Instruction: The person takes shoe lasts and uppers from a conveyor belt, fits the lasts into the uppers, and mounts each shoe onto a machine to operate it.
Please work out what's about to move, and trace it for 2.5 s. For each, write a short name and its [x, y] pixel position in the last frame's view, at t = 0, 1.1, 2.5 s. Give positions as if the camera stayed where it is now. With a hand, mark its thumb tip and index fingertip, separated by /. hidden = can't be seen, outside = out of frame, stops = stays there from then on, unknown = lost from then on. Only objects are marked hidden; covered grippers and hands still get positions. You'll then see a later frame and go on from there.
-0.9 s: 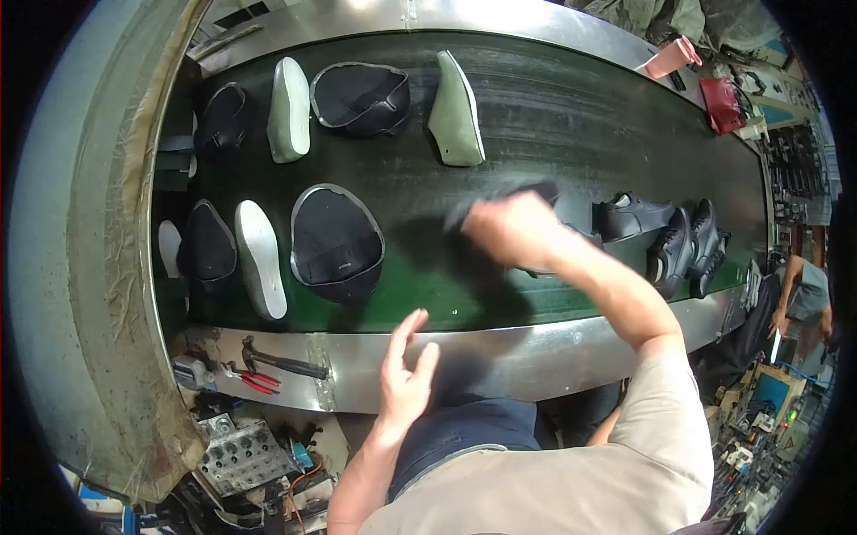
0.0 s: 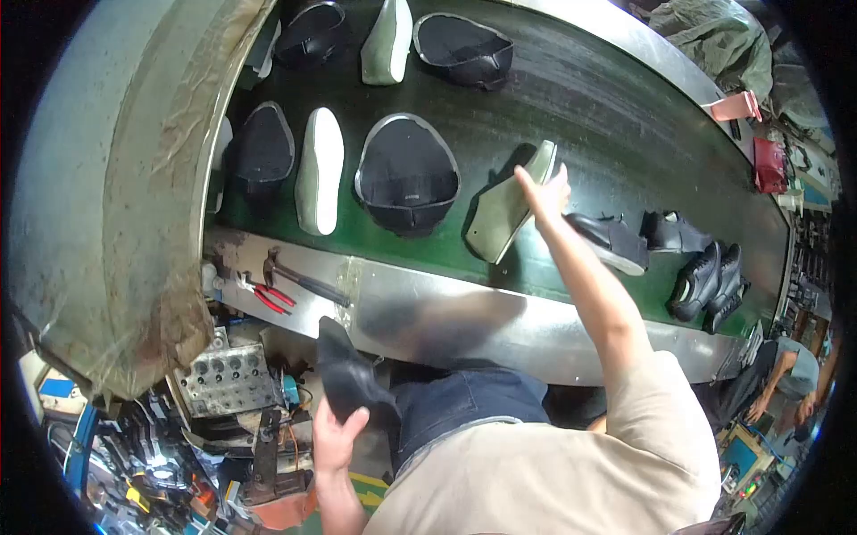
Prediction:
black shoe upper: [348, 379] [431, 338] [247, 494]
pale green shoe last: [508, 209] [378, 405] outside
left hand: [369, 410]/[353, 381] [361, 366]/[381, 347] [247, 494]/[261, 499]
right hand: [519, 173]/[567, 166] [519, 263]/[497, 238] [180, 450]/[188, 449]

